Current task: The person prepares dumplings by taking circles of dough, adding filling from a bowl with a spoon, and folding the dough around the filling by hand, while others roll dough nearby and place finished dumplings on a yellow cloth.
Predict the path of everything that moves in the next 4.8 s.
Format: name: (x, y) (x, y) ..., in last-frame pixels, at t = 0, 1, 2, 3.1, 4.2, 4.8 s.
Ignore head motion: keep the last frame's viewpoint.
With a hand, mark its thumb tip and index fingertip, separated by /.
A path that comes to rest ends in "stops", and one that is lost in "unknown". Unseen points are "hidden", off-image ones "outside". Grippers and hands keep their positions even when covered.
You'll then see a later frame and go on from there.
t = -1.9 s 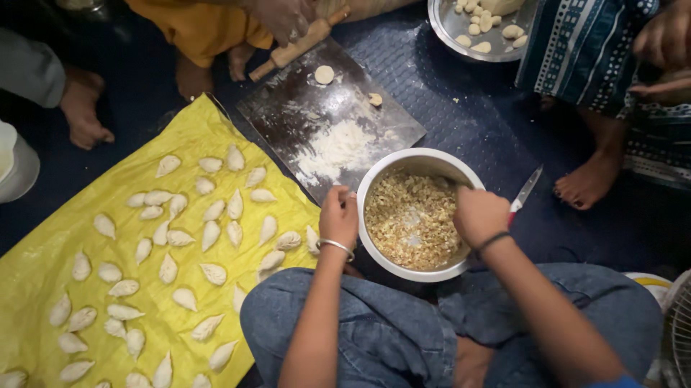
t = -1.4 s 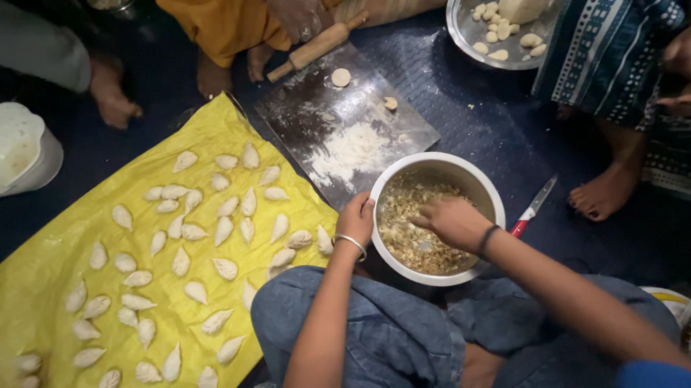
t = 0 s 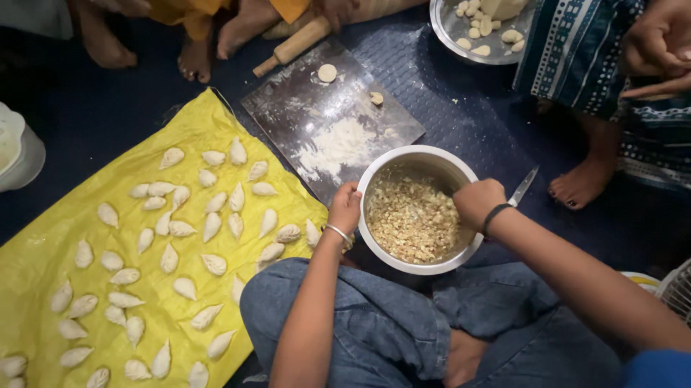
metal spoon: hidden (428, 201) (398, 222) (414, 225) (441, 222) (453, 217)
right hand: (464, 212)/(466, 212) (462, 227)/(448, 205) (422, 238)/(419, 235) (442, 238)/(437, 234) (452, 228)/(455, 229) (461, 227)/(460, 220)

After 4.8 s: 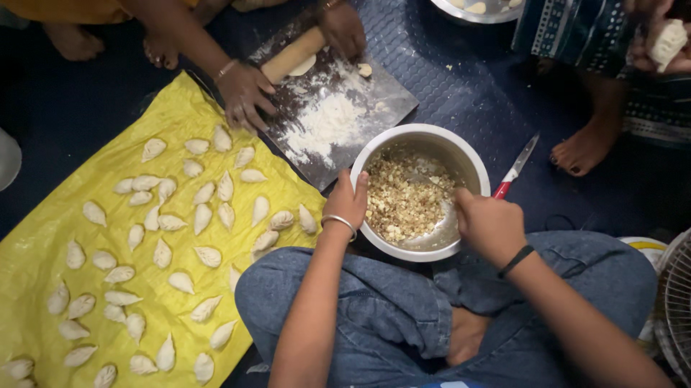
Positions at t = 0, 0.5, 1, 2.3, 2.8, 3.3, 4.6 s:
metal spoon: (450, 196) (408, 220) (405, 222) (411, 224) (439, 198) (464, 218) (454, 214)
pleated teardrop dumpling: (668, 44) (668, 44) (668, 44) (668, 44) (668, 44) (621, 103) (285, 179)
left hand: (364, 175)/(353, 178) (365, 175)/(353, 179) (365, 175)/(353, 179) (367, 173)/(350, 164) (433, 149)/(442, 149) (519, 76)/(539, 100) (291, 186)/(276, 178)
right hand: (459, 207)/(458, 198) (429, 225)/(428, 223) (424, 228)/(424, 229) (437, 235)/(437, 234) (460, 222)/(454, 206) (488, 208)/(496, 204) (490, 190)/(487, 187)

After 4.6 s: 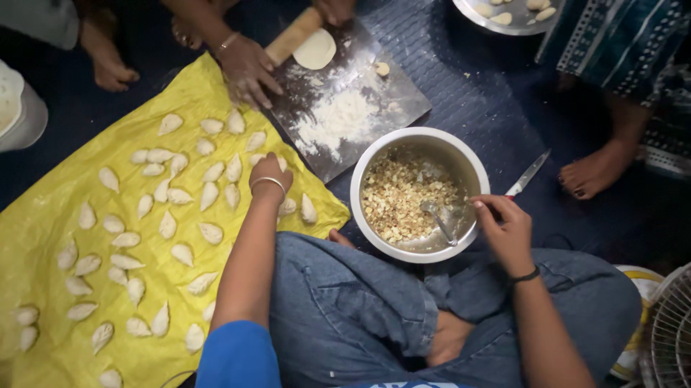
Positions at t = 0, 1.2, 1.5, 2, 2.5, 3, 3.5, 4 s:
metal spoon: (441, 222) (441, 222) (441, 222) (441, 222) (437, 216) (433, 210) (430, 204) (424, 197)
pleated teardrop dumpling: (280, 163) (291, 167) stops
round dough wrapper: (314, 48) (314, 48) (314, 48) (372, 144) (439, 249) (395, 204) (365, 184) (368, 183)
left hand: (288, 172)/(274, 163) (317, 155)/(313, 154) (356, 146)/(362, 158) (374, 141)/(355, 116) (440, 244)/(442, 215) (376, 173)/(416, 179) (368, 174)/(375, 160) (376, 167)/(373, 155)
right hand: (479, 203)/(476, 199) (475, 210)/(472, 204) (474, 212)/(471, 206) (481, 207)/(480, 201) (456, 243)/(450, 229) (438, 208)/(431, 192) (446, 220)/(445, 217) (438, 209)/(440, 213)

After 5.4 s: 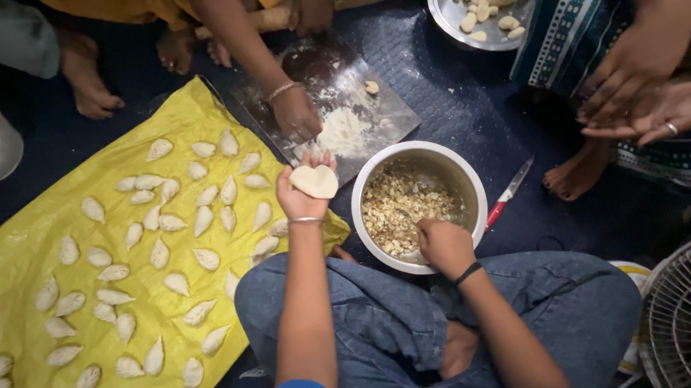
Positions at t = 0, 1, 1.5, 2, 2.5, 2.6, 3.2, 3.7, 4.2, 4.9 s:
metal spoon: (408, 218) (413, 219) (400, 235) (402, 220) (394, 215) (397, 213) (407, 195) (432, 185) (411, 217) (427, 203)
round dough wrapper: (314, 181) (335, 196) (325, 176) (336, 168) (349, 172) (354, 173) (390, 193) (374, 190) (364, 186) (365, 184)
left hand: (278, 160)/(303, 138) (334, 197)/(336, 182) (319, 178)/(320, 160) (326, 171)/(333, 147) (339, 169)/(348, 154) (343, 169)/(352, 155) (374, 182)/(393, 174) (360, 178)/(381, 171) (350, 175)/(367, 166) (350, 174)/(365, 164)
right hand: (421, 230)/(419, 229) (422, 231)/(419, 227) (408, 237)/(397, 231) (407, 225)/(400, 217) (399, 218)/(392, 212) (409, 221)/(401, 214) (429, 224)/(420, 201) (449, 206)/(446, 193) (417, 222)/(412, 218) (443, 214)/(436, 205)

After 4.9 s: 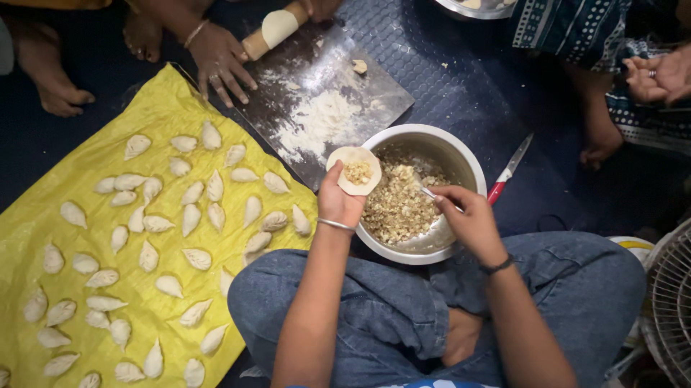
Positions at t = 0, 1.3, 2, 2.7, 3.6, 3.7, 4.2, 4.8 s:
metal spoon: (419, 188) (399, 173) (426, 233) stops
round dough wrapper: (354, 170) (372, 176) (397, 198) (402, 196) (409, 200) (410, 199) (410, 197) (407, 205)
left hand: (337, 162)/(352, 150) (354, 166)/(378, 156) (384, 174)/(411, 179) (400, 191)/(408, 187) (414, 200)/(421, 191) (415, 198)/(421, 188) (418, 202)/(420, 187) (412, 208)/(418, 196)
right hand: (436, 198)/(428, 189) (415, 211)/(413, 190) (429, 203)/(428, 182) (429, 205)/(427, 194) (433, 206)/(437, 188) (434, 205)/(434, 192) (435, 206)/(432, 197) (428, 209)/(427, 199)

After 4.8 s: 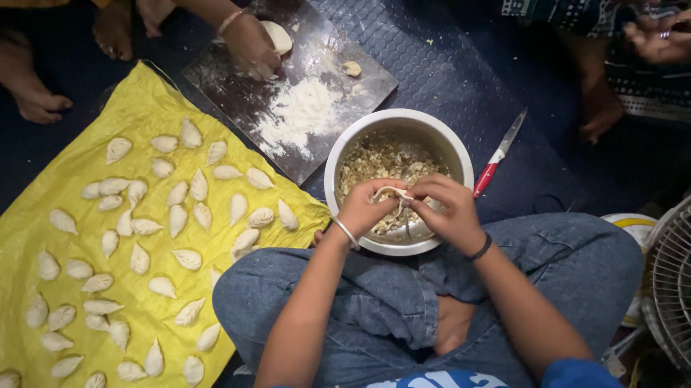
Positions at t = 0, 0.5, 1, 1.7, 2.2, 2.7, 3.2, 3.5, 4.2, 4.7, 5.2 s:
round dough wrapper: (392, 198) (393, 197) (399, 201) (393, 196) (404, 200) (402, 203) (406, 197) (411, 205) (400, 230) (393, 228) (394, 240)
left hand: (398, 201)/(404, 187) (390, 190)/(408, 180) (403, 203)/(415, 187) (394, 196)/(404, 174) (397, 206)/(399, 164) (397, 209)/(400, 164) (395, 194)/(402, 167) (376, 169)/(412, 170) (376, 176)/(426, 176) (358, 181)/(406, 173) (364, 183)/(428, 179)
right hand: (412, 202)/(411, 192) (411, 202)/(410, 193) (414, 213)/(410, 201) (406, 214)/(402, 194) (412, 213)/(412, 203) (411, 216)/(410, 208) (406, 217)/(401, 200) (419, 213)/(420, 205) (408, 240)/(406, 231) (393, 247)/(387, 232) (402, 245)/(400, 234)

